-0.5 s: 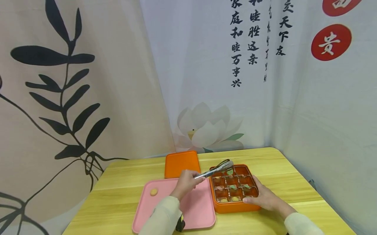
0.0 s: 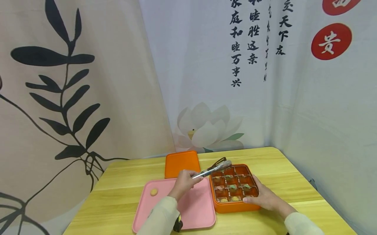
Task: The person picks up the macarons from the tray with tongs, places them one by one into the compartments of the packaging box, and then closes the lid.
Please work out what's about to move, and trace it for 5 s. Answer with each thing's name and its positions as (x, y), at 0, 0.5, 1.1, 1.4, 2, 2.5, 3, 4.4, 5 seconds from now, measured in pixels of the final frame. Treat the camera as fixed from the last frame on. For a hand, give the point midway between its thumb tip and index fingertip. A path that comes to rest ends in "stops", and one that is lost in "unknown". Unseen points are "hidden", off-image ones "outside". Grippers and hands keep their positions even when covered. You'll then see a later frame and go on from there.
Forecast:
metal tongs: (210, 170) (203, 170) (184, 172) (169, 176) (150, 185) (138, 192) (133, 198) stops
left hand: (199, 179) (192, 178) (173, 181) (158, 183) (139, 192) (126, 201) (121, 208) stops

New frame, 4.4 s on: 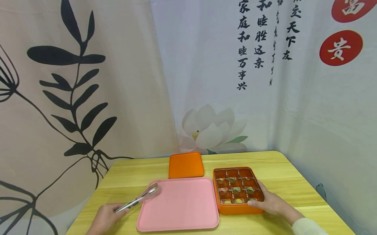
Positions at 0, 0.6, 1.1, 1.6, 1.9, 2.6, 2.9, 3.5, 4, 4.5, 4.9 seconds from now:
metal tongs: (137, 200) (138, 198) (145, 193) (158, 185) (170, 180) (199, 173) (209, 172) (229, 169) (230, 170) (220, 167) (209, 165)
yellow macaron: (157, 191) (157, 188) (162, 182) (176, 175) (187, 171) hidden hidden hidden (245, 180) stops
left hand: (125, 209) (125, 208) (133, 202) (147, 193) (158, 188) (187, 182) (198, 180) (215, 178) (216, 180) (208, 176) (199, 174)

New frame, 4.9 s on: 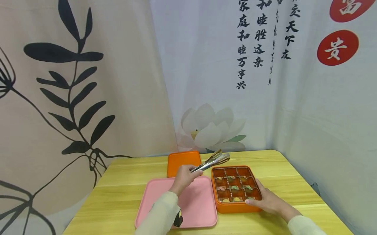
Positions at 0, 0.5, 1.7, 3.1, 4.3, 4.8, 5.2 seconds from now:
metal tongs: (209, 163) (188, 161) (138, 170) (134, 184) (131, 181) stops
left hand: (198, 172) (177, 169) (126, 179) (122, 193) (130, 170) (151, 160) (164, 160)
right hand: (247, 188) (248, 187) (247, 188) (248, 188) (234, 166) (214, 155) (204, 155)

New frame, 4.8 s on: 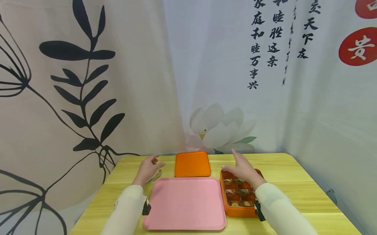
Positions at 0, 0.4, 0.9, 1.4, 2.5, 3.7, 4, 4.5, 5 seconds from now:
orange box lid: (193, 164) (193, 164) (193, 164) (192, 163) (192, 163) (190, 159) (192, 156) (199, 152) (206, 151)
left hand: (159, 159) (172, 159) (173, 162) (174, 165) (175, 170) (171, 165) (172, 161) (179, 158) (185, 155)
right hand: (224, 157) (213, 157) (203, 158) (202, 163) (204, 168) (205, 162) (207, 161) (215, 157) (223, 155)

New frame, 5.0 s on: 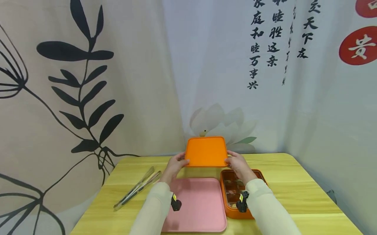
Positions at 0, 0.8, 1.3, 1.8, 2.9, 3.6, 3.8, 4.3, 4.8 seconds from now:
orange box lid: (206, 152) (218, 159) (221, 164) (224, 163) (224, 160) (224, 154) (225, 155) (230, 153) (233, 154)
left hand: (185, 156) (195, 159) (197, 158) (200, 159) (202, 155) (201, 150) (203, 151) (206, 152) (208, 155)
right hand: (223, 155) (234, 156) (236, 159) (238, 159) (238, 155) (240, 151) (241, 151) (246, 153) (249, 155)

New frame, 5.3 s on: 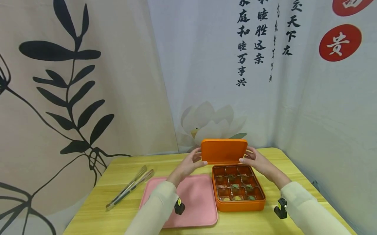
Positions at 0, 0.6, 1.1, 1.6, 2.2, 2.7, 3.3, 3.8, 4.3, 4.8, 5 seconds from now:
orange box lid: (224, 151) (227, 152) (227, 154) (228, 156) (229, 157) (231, 163) (235, 170) (237, 175) (239, 179) stops
left hand: (201, 154) (203, 155) (204, 156) (204, 156) (205, 159) (208, 167) (211, 175) (215, 181) (217, 186) (217, 189) (217, 189)
right hand: (239, 152) (243, 152) (244, 154) (245, 155) (245, 158) (249, 166) (253, 174) (256, 181) (259, 185) stops

